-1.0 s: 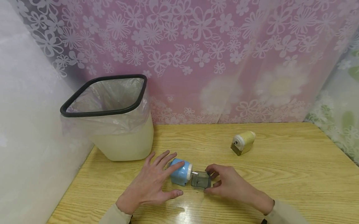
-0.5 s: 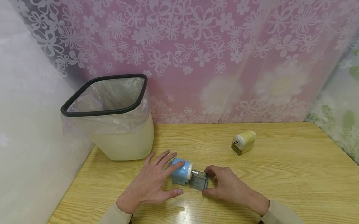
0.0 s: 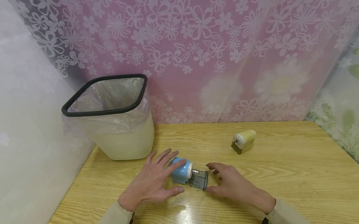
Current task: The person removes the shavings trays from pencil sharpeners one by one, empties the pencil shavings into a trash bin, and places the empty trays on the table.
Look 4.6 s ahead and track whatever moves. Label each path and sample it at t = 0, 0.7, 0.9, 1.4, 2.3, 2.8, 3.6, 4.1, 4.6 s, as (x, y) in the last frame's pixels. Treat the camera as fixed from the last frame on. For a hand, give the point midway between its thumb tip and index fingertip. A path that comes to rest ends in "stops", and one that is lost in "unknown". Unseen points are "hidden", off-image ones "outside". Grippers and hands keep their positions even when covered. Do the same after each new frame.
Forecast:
yellow pencil sharpener: (245, 140) (245, 140) (245, 140) (245, 140) (245, 140) (247, 137) (248, 143) stops
yellow transparent shavings tray: (237, 148) (237, 148) (237, 148) (237, 148) hidden hidden (252, 154) (247, 157) (249, 156)
left hand: (189, 173) (200, 166) (207, 164) (224, 159) (259, 153) (253, 149) (253, 146) (250, 142) (255, 144)
right hand: (209, 178) (242, 166) (249, 163) (258, 163) (269, 161) (271, 160) stops

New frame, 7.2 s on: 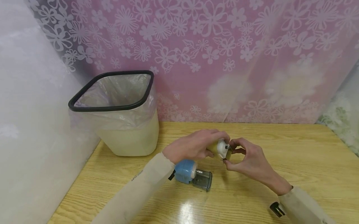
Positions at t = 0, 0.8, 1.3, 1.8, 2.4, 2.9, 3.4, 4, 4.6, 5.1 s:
yellow pencil sharpener: (219, 148) (215, 147) (216, 150) (215, 151) (213, 152) (213, 152) (213, 151) (212, 150) (210, 148) (207, 144)
left hand: (225, 150) (223, 149) (223, 152) (222, 153) (220, 153) (220, 153) (220, 152) (219, 150) (216, 148) (213, 146)
right hand: (230, 154) (229, 154) (227, 158) (226, 159) (228, 160) (231, 160) (230, 158) (230, 157) (234, 157) (240, 158)

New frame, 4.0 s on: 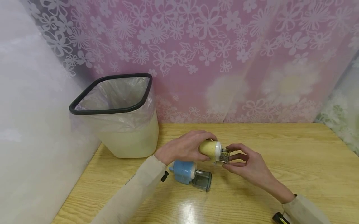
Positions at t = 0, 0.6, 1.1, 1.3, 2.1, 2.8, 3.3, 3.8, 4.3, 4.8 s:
yellow pencil sharpener: (210, 150) (207, 148) (205, 144) (202, 142) (196, 139) (196, 139) stops
yellow transparent shavings tray: (224, 157) (225, 156) (229, 155) (230, 155) (231, 156) (232, 156) (231, 155) (229, 153) stops
left hand: (217, 150) (214, 148) (211, 146) (208, 144) (201, 139) (201, 138) (202, 137) (204, 139) (202, 142) (186, 128)
right hand: (228, 157) (232, 157) (238, 157) (239, 157) (241, 158) (242, 159) (242, 158) (239, 156) stops

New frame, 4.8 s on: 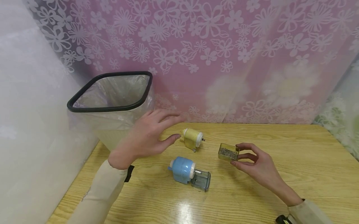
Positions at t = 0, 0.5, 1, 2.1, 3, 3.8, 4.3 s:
yellow transparent shavings tray: (228, 152) (227, 143) (223, 137) (213, 121) (199, 109) (182, 96) (170, 86)
left hand: (187, 128) (152, 111) (130, 108) stops
right hand: (238, 155) (237, 145) (233, 139) (221, 122) (208, 109) (190, 96) (179, 87)

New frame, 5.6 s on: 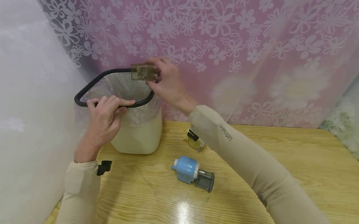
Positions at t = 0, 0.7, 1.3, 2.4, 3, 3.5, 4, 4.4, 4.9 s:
yellow transparent shavings tray: (142, 72) (139, 77) (139, 79) (136, 80) (133, 80) (133, 81) (141, 80) (144, 79) (151, 78)
left hand: (134, 105) (135, 106) (135, 105) (135, 106) (134, 107) (135, 107) (135, 106) (137, 108) (140, 113)
right hand: (150, 72) (145, 74) (143, 75) (138, 82) (135, 88) (137, 87) (147, 78) (152, 79) (159, 79)

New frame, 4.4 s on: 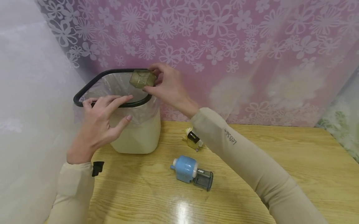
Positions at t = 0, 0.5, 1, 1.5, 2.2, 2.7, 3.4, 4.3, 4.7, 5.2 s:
yellow transparent shavings tray: (142, 79) (149, 79) (167, 80) (188, 85) (209, 97) (218, 109) (221, 128) (223, 139) (219, 145) (214, 147)
left hand: (136, 108) (139, 113) (145, 121) (159, 132) (179, 152) (186, 162) (193, 178) (181, 178) (167, 177) (158, 179)
right hand: (150, 80) (157, 80) (175, 81) (197, 88) (218, 99) (227, 111) (229, 129) (231, 139) (226, 144) (221, 147)

